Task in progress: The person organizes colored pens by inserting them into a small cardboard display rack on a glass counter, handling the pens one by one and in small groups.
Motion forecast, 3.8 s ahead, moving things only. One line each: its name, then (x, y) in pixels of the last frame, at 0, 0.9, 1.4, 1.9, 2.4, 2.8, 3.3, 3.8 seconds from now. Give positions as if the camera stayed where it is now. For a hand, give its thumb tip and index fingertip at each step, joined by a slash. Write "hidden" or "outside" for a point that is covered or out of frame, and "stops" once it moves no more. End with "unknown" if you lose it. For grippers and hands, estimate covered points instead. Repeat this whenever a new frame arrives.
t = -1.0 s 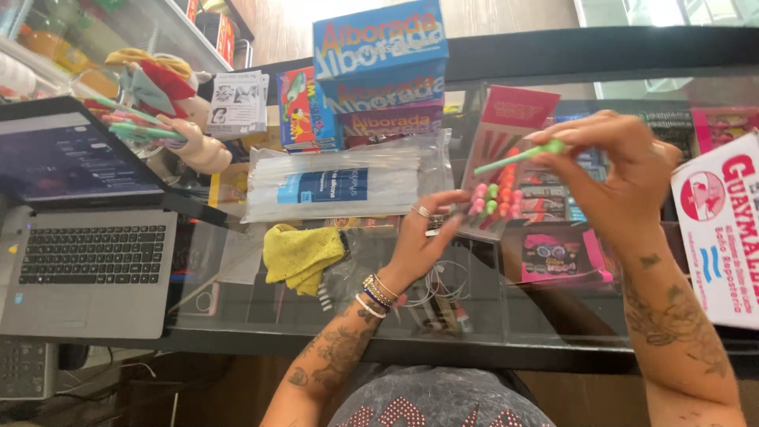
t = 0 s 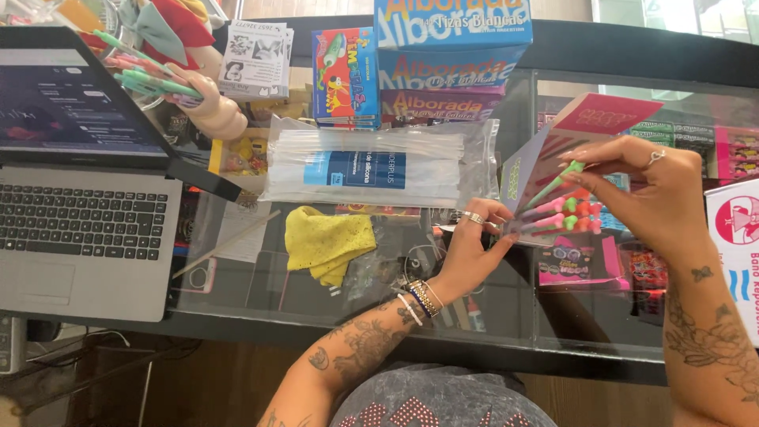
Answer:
green pen with decorative topper: (551, 187) (566, 189) (555, 193) (563, 198) (563, 198) (563, 198) hidden hidden
pink cardboard pen display rack: (557, 172) (559, 173) (559, 173) (562, 174) (564, 175) (564, 171) (555, 153) (562, 62)
left hand: (514, 234)/(508, 220) (515, 236)/(508, 222) (515, 235)/(509, 222) (517, 236)/(510, 221) (519, 236)/(511, 221) (517, 233)/(509, 218) (499, 236)/(487, 217) (413, 358)/(409, 355)
right hand: (566, 178)/(578, 164) (590, 181)/(589, 171) (574, 189)/(573, 176) (594, 177)/(582, 172) (563, 190)/(564, 194) (664, 187)/(651, 193) (536, 231)/(549, 229) (541, 147)/(556, 141)

